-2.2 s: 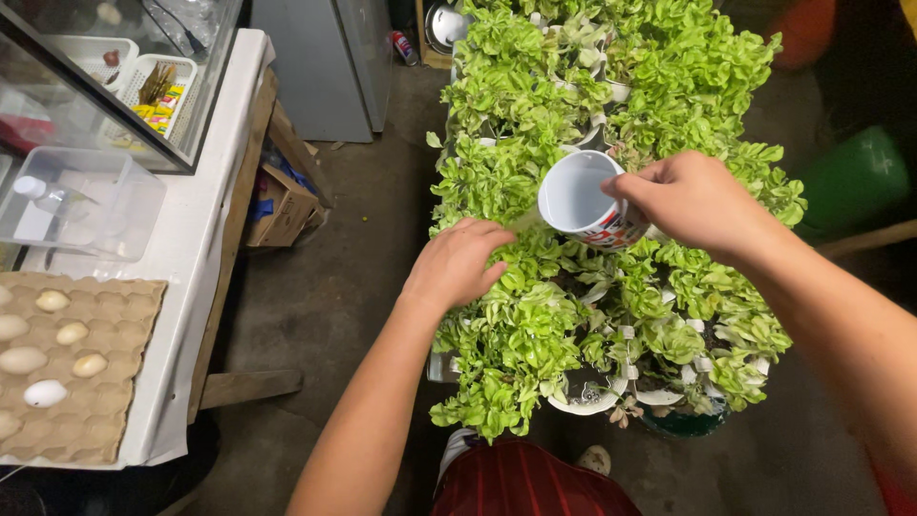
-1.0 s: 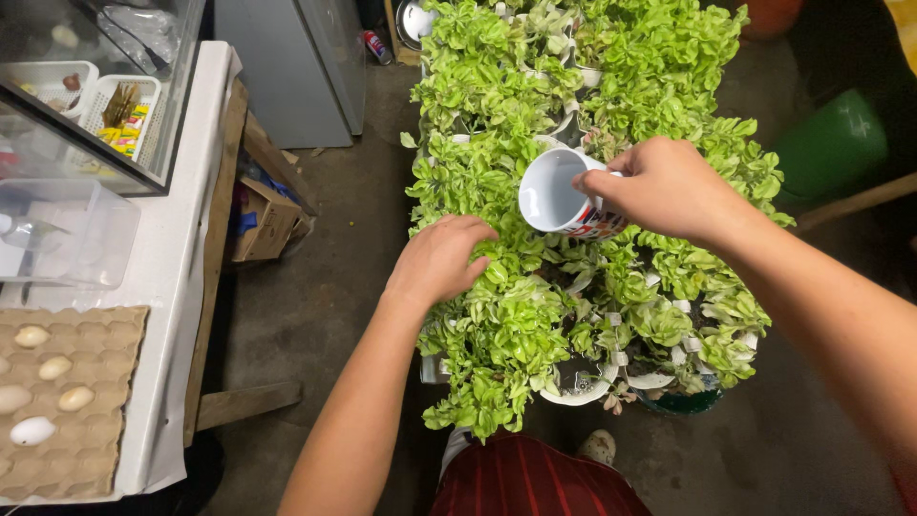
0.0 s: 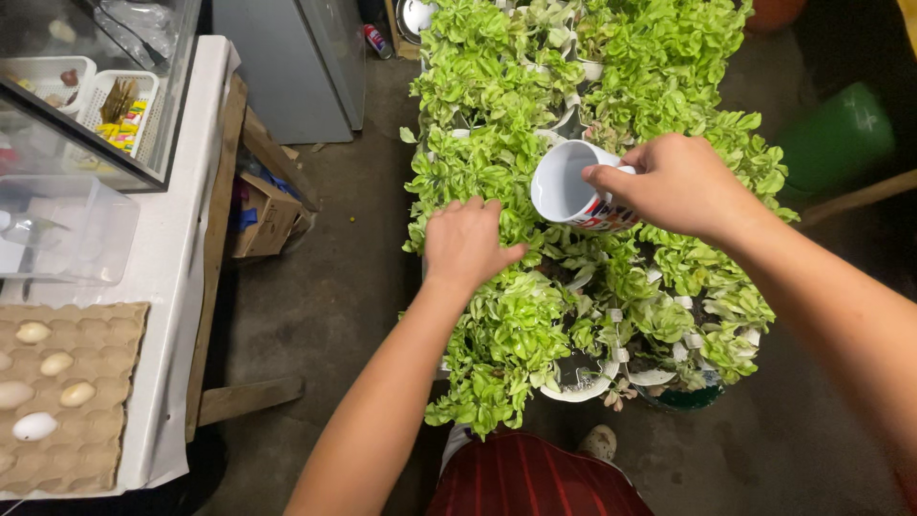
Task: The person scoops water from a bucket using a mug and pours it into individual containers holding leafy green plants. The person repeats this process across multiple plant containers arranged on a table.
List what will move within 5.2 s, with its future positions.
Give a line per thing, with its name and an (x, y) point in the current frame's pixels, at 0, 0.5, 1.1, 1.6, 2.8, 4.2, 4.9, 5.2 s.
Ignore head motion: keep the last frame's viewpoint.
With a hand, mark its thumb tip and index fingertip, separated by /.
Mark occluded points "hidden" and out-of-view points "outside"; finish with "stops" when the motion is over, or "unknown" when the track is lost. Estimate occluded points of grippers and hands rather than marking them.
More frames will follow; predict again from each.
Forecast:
white mug with red and blue pattern: (583, 186) (587, 195) (599, 194) (572, 193) (608, 190) (595, 142) (826, 331) (793, 372)
left hand: (519, 249)/(486, 225) (480, 233)/(503, 209) (491, 242)/(487, 215) (487, 242)/(479, 218) (485, 238)/(475, 217) (480, 242)/(473, 221) (560, 252)/(549, 233) (758, 372)/(750, 351)
right hand: (591, 179)/(622, 193) (591, 193)/(621, 199) (604, 188)/(631, 197) (575, 194)/(613, 203) (600, 195)/(650, 212) (569, 199)/(619, 193) (866, 340)/(849, 350) (818, 379)/(801, 393)

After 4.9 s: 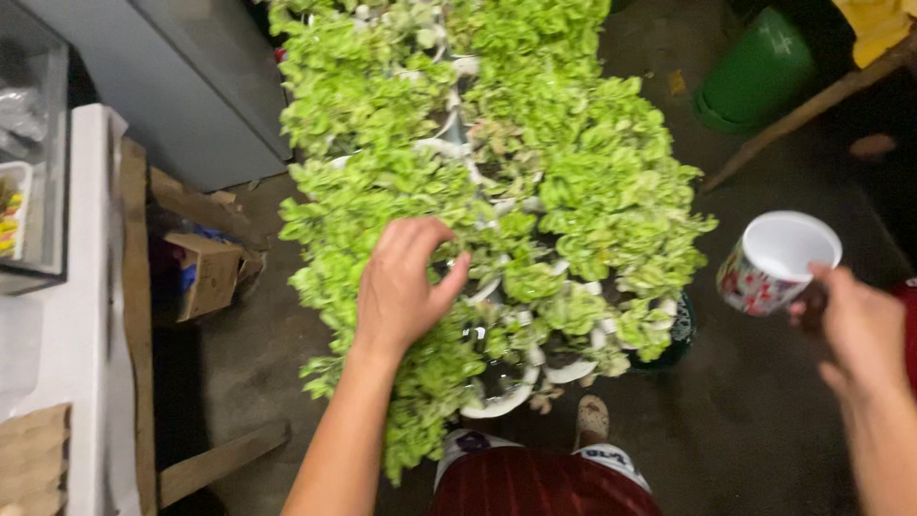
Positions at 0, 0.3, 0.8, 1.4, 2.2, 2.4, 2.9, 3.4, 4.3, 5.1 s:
white mug with red and blue pattern: (775, 264) (766, 308) (696, 344) (652, 340) (697, 343) (761, 341) (825, 219) (545, 164) (544, 79) (522, 68)
left hand: (463, 254)/(446, 237) (702, 327)/(690, 307) (694, 367)/(688, 339) (633, 350)/(630, 329) (700, 356)/(695, 330) (736, 366)/(748, 350) (632, 318)/(607, 282) (487, 219)/(482, 189) (486, 88)/(496, 94) (457, 107)/(469, 124)
right hand: (815, 265)/(802, 278) (791, 309)/(779, 327) (699, 348)/(707, 356) (641, 352)/(649, 354) (714, 353)/(715, 364) (792, 354)/(784, 359) (868, 229)/(850, 245) (572, 136)/(590, 173) (558, 38)/(585, 83) (536, 27)/(570, 68)

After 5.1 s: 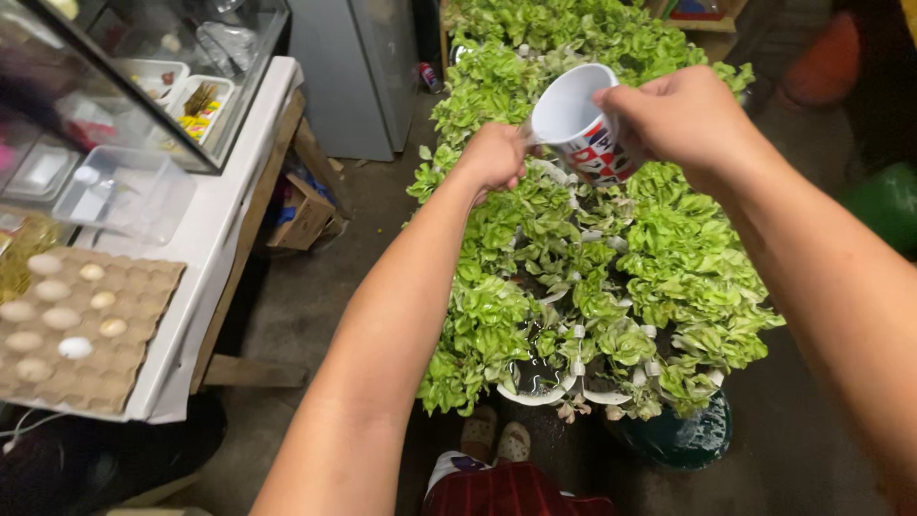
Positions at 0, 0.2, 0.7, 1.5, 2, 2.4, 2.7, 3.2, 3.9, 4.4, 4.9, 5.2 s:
white mug with red and blue pattern: (585, 123) (598, 124) (577, 123) (551, 164) (555, 189) (556, 203) (552, 217) (579, 228) (581, 238) (607, 246) (731, 285) (800, 315)
left hand: (530, 143)/(535, 160) (524, 130)/(514, 157) (540, 154)/(540, 163) (517, 178)/(516, 204) (533, 217)/(536, 235) (519, 224)/(540, 227) (527, 222)/(529, 242) (520, 250)/(503, 269) (522, 268)/(512, 280) (557, 254)/(551, 273) (642, 271)/(649, 288) (710, 304)/(714, 309)
right hand: (605, 96)/(623, 136) (627, 87)/(625, 113) (591, 95)/(613, 130) (577, 132)/(589, 168) (570, 172)/(602, 189) (582, 181)/(598, 207) (561, 207)/(598, 205) (595, 217)/(620, 220) (585, 231)/(617, 220) (614, 235)/(645, 236) (749, 276)/(780, 292) (814, 309)/(849, 313)

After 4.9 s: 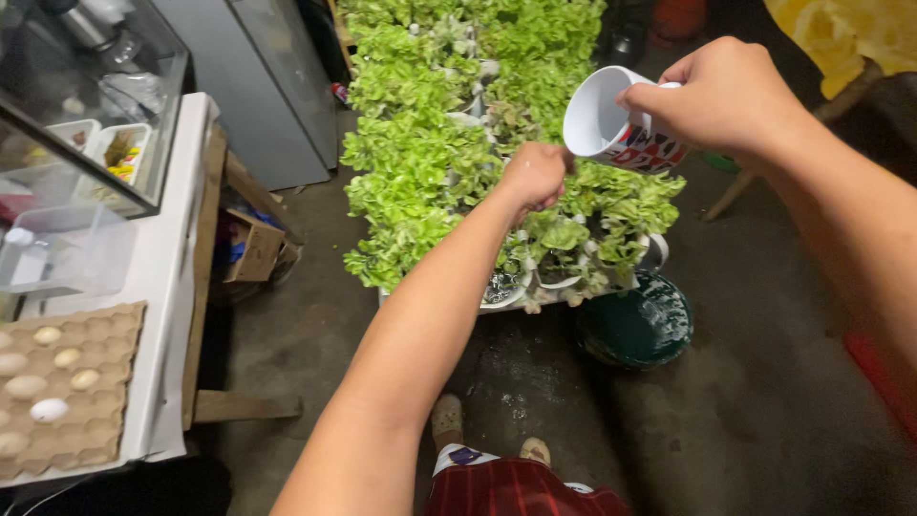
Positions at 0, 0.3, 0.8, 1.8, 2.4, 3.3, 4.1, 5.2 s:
white mug with red and blue pattern: (622, 120) (679, 124) (698, 103) (716, 61) outside outside outside outside
left hand: (563, 159)/(574, 174) (626, 169)/(631, 173) (635, 161)/(647, 164) (654, 125)/(661, 137) (681, 52)/(687, 72) outside/(686, 29) (698, 25)/(699, 38) outside/(662, 35)
right hand: (629, 102)/(660, 114) (684, 110)/(713, 110) (703, 89)/(731, 86) (726, 47)/(757, 48) outside outside outside outside

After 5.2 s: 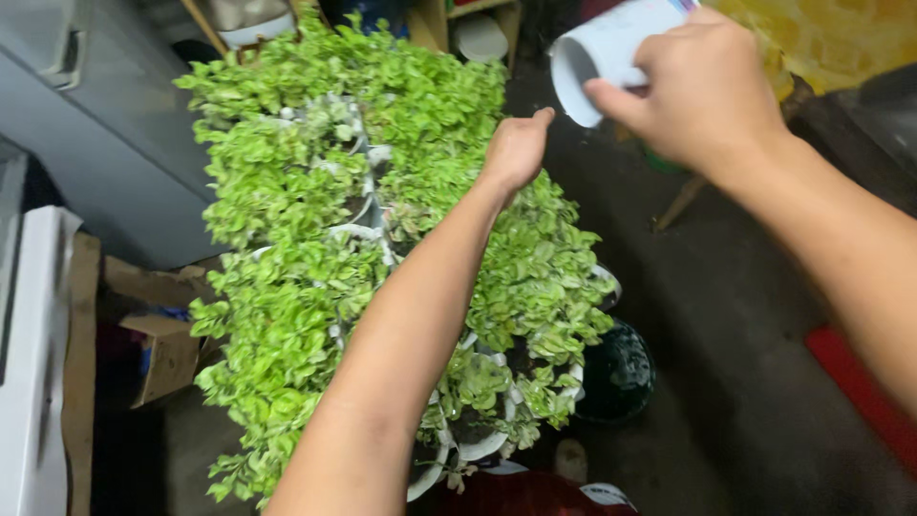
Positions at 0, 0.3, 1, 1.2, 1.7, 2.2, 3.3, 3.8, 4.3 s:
white mug with red and blue pattern: (613, 57) (688, 203) (638, 357) (614, 373) (594, 384) (607, 372) (517, 145) (379, 144) (302, 152)
left hand: (550, 107)/(546, 146) (618, 212)/(589, 225) (619, 347)/(608, 342) (592, 363)/(584, 352) (580, 370)/(576, 355) (603, 367)/(593, 351) (448, 155)/(459, 178) (345, 134)/(356, 163) (306, 165)/(326, 173)
right hand: (597, 94)/(655, 86) (714, 190)/(734, 225) (638, 359)/(646, 365) (607, 377)/(617, 384) (584, 395)/(591, 399) (619, 377)/(619, 389) (540, 118)/(559, 145) (384, 112)/(426, 144) (298, 122)/(348, 146)

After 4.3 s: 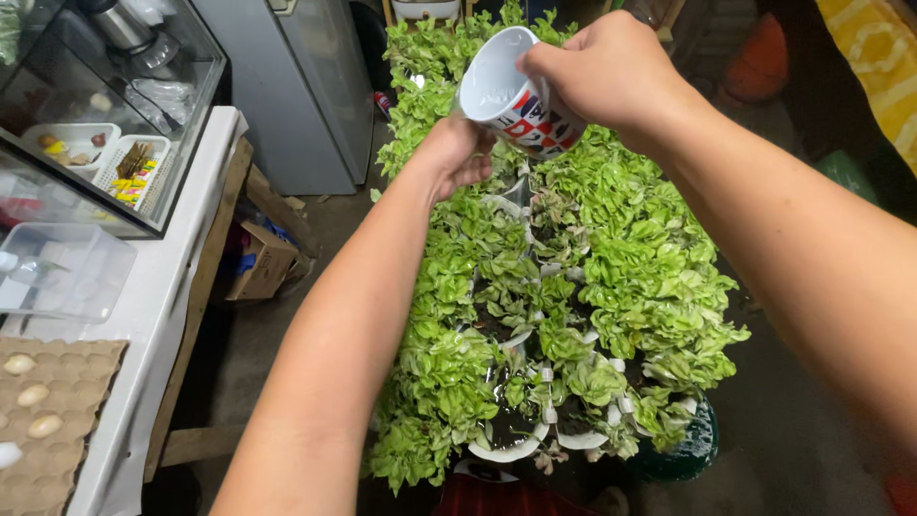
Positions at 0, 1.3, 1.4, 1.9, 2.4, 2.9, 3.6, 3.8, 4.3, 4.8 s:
white mug with red and blue pattern: (519, 93) (838, 99) (841, 109) (843, 191) (865, 253) (776, 171) (763, 300) (737, 331) (734, 370) (542, 339)
left hand: (478, 120)/(492, 133) (732, 106)/(721, 135) (743, 117)/(732, 147) (759, 193)/(758, 218) (780, 273)/(770, 289) (710, 178)/(713, 192) (707, 300)/(691, 320) (678, 321)/(677, 336) (644, 337)/(634, 366) (514, 335)/(507, 362)
right hand: (532, 63)/(561, 101) (875, 74)/(889, 116) (882, 92)/(890, 126) (868, 179)/(892, 209) (904, 240)/outside (806, 165)/(821, 184) (792, 296)/(815, 307) (770, 330)/(787, 337) (761, 368)/(784, 366) (550, 339)/(586, 321)

